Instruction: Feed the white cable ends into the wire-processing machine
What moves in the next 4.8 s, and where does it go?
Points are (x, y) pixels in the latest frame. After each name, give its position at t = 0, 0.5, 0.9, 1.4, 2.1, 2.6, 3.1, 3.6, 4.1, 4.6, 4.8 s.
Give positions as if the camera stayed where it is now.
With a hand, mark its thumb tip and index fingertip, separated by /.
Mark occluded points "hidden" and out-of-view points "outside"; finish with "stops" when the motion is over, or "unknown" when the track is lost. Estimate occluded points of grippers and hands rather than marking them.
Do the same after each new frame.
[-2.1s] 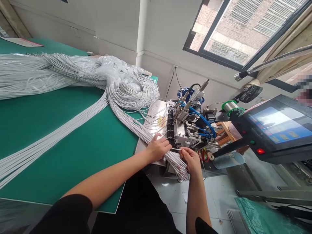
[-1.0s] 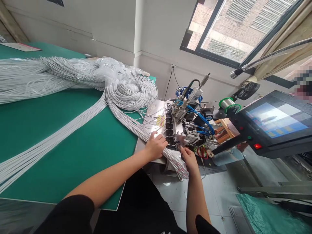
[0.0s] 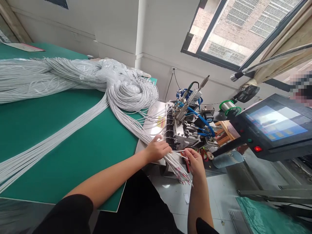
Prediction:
single white cable: (177, 151) (176, 150) (174, 146) (173, 147) (170, 137) (170, 137) hidden hidden hidden hidden hidden
single white cable: hidden hidden hidden hidden (177, 164) (179, 152) (175, 148) (174, 144) (172, 144) (169, 142) (169, 142)
left hand: (170, 150)/(168, 151) (164, 149)/(167, 149) (163, 149)/(170, 147) (161, 151)/(168, 147) (161, 151)/(167, 146) (167, 149)/(173, 149) (166, 146)/(166, 149) (164, 147)/(169, 146) (162, 148)/(165, 148) stops
right hand: (185, 150)/(184, 152) (183, 149)/(181, 149) (179, 148)/(179, 151) (179, 147)/(180, 152) (184, 165)/(185, 172) (187, 152)/(186, 153) (185, 149)/(182, 147) (179, 147)/(180, 150) (179, 146)/(179, 151) (184, 149)/(184, 154) (187, 152)/(186, 156)

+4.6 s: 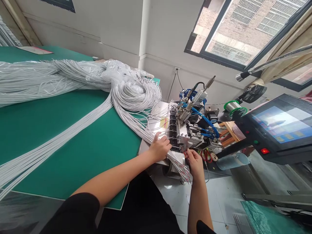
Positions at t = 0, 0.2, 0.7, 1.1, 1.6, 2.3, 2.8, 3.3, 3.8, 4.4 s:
single white cable: hidden hidden (179, 154) (185, 153) (182, 152) (180, 150) (180, 149) (181, 149) (179, 147) (176, 148)
left hand: (164, 150)/(168, 148) (164, 150)/(168, 148) (171, 147)/(177, 145) (171, 149)/(180, 148) (172, 150)/(170, 152) (165, 151)/(168, 151) (165, 151)/(168, 151) (166, 150)/(173, 148) (166, 151)/(173, 147) (165, 151)/(170, 148)
right hand: (188, 150)/(187, 155) (191, 153)/(189, 157) (185, 160)/(182, 155) (192, 154)/(190, 151) (192, 152)/(189, 149) unknown

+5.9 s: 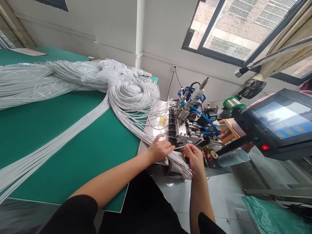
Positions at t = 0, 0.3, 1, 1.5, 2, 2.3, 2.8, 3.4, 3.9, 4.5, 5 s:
single white cable: (179, 148) (180, 147) (176, 147) (173, 139) hidden hidden hidden hidden hidden hidden hidden
single white cable: hidden hidden hidden (177, 155) (179, 151) stops
right hand: (186, 146)/(185, 149) (186, 146)/(184, 149) (182, 146)/(183, 150) (183, 159)/(183, 162) (185, 153)/(184, 155) (185, 149)/(185, 150) stops

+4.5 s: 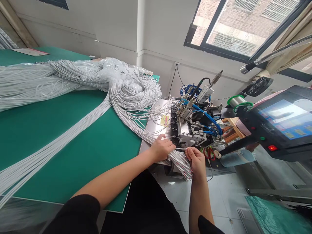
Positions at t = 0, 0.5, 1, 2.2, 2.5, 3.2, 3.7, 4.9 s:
single white cable: (180, 149) (181, 149) (181, 147) (179, 146) (178, 146) (174, 137) hidden hidden
right hand: (189, 148)/(186, 151) (189, 148)/(186, 150) (186, 147)/(186, 150) (184, 145)/(185, 151) (186, 148)/(186, 153) (187, 159)/(186, 160) (187, 156)/(186, 158) (187, 153)/(187, 156)

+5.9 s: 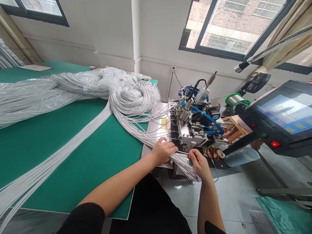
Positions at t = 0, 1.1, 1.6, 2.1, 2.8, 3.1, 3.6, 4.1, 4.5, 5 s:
single white cable: (182, 153) (183, 150) (182, 149) (181, 148) (180, 149) (175, 140) hidden hidden hidden hidden
single white cable: hidden hidden hidden hidden hidden (184, 161) (194, 160) stops
left hand: (170, 151)/(176, 150) (171, 150)/(179, 150) (170, 151)/(177, 148) (169, 152)/(177, 148) (169, 151)/(174, 149) (170, 150)/(176, 143) (175, 154)/(180, 153) (178, 157)/(179, 156) (176, 153)/(175, 155) (179, 157)/(176, 155)
right hand: (190, 153)/(190, 157) (189, 146)/(188, 149) (186, 149)/(187, 153) (186, 148)/(186, 153) (188, 149)/(188, 156) (192, 163)/(190, 169) (204, 164)/(204, 168) (210, 156)/(207, 154) (209, 156)/(206, 153) (209, 156)/(204, 154)

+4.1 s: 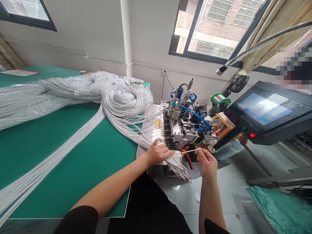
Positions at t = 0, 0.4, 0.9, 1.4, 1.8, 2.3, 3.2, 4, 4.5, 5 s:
single white cable: (187, 151) (185, 152) (186, 153) (180, 147) (178, 148) (178, 146) (178, 150) stops
left hand: (171, 154)/(172, 152) (169, 150)/(168, 152) (172, 153)/(169, 152) (167, 148)/(164, 150) (169, 149)/(166, 151) (169, 147)/(165, 150) (166, 149)/(166, 151) stops
right hand: (199, 150)/(197, 149) (199, 150)/(196, 148) (199, 150)/(195, 149) (191, 149)/(189, 147) (190, 145)/(187, 144) (191, 146)/(187, 143) (189, 147)/(186, 145) stops

